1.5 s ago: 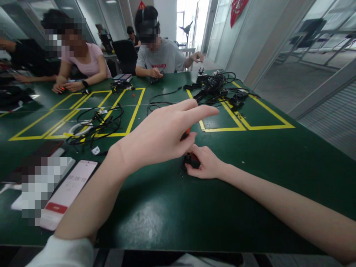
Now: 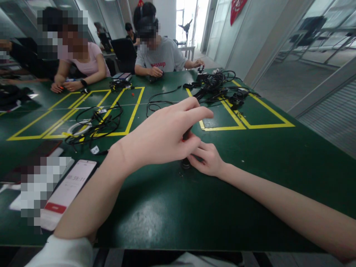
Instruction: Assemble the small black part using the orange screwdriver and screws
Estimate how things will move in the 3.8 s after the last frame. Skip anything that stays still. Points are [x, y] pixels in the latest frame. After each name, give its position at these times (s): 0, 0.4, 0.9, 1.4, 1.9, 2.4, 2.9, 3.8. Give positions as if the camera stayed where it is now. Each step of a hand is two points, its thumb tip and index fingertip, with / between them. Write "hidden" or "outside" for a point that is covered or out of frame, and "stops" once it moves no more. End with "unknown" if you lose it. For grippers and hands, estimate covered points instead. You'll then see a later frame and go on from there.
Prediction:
orange and black screwdriver: [187, 135] [186, 134] [186, 135] [186, 137] [187, 144] [180, 135] [183, 132] [184, 130]
left hand: [191, 133]/[212, 122] [189, 132]/[210, 123] [190, 132]/[207, 126] [192, 132]/[215, 125] [206, 128]/[200, 157] [191, 121]/[183, 126] [189, 115]/[198, 128] [187, 103]/[191, 127]

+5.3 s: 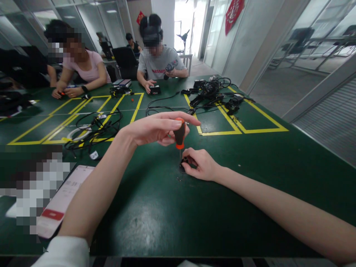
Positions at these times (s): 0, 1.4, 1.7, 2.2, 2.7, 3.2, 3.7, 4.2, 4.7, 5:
orange and black screwdriver: [180, 136] [179, 137] [179, 138] [180, 131] [177, 129] [183, 132] [176, 127] [181, 135] stops
left hand: [186, 125]/[194, 129] [183, 114]/[185, 140] [187, 129]/[190, 135] [185, 116]/[187, 131] [180, 107]/[183, 134] [191, 120]/[189, 127] [187, 115]/[189, 119] [184, 128]/[198, 123] [186, 134]/[200, 124] [185, 133]/[201, 124]

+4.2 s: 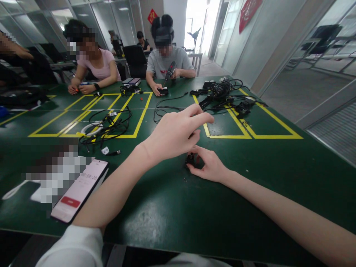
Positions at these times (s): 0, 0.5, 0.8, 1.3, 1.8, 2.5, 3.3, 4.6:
left hand: [194, 130]/[208, 126] [196, 136]/[211, 127] [195, 134]/[211, 127] [195, 133]/[210, 121] [195, 136]/[216, 125] [195, 134]/[211, 126] stops

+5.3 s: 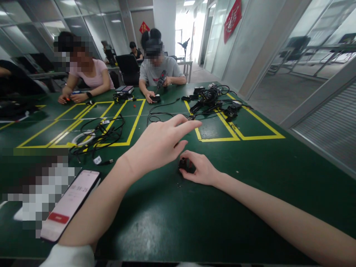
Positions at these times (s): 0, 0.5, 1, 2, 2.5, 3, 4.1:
left hand: [181, 139]/[199, 126] [183, 143]/[201, 130] [181, 141]/[202, 126] [185, 141]/[199, 136] [183, 138]/[199, 131] [184, 139]/[199, 127] [183, 143]/[200, 130]

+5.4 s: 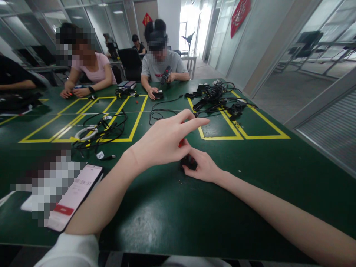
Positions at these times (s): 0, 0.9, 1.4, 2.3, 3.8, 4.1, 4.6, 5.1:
orange and black screwdriver: [182, 142] [183, 141] [183, 142] [183, 141] [183, 137] [182, 135] [183, 139] [184, 142]
left hand: [184, 139]/[206, 124] [186, 137]/[205, 126] [185, 138]/[202, 130] [194, 138]/[201, 131] [189, 134]/[207, 125] [192, 135]/[200, 126] [189, 132]/[201, 125] [188, 138]/[208, 122]
right hand: [185, 166]/[181, 157] [185, 166]/[180, 156] [186, 166]/[181, 157] [185, 165]/[180, 157] [185, 157]/[177, 155] [185, 157]/[179, 157] [184, 163]/[181, 160] [184, 162]/[183, 161]

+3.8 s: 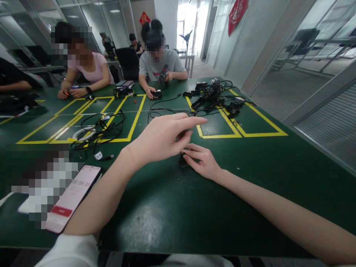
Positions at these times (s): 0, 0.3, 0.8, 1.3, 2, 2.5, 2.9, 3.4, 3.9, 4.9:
left hand: [187, 132]/[205, 123] [190, 133]/[198, 124] [187, 130]/[199, 123] [187, 136]/[206, 120] [186, 137]/[210, 117] [185, 136]/[209, 118] [186, 137]/[206, 122] stops
right hand: [184, 156]/[176, 154] [184, 156]/[177, 156] [183, 161]/[180, 159] stops

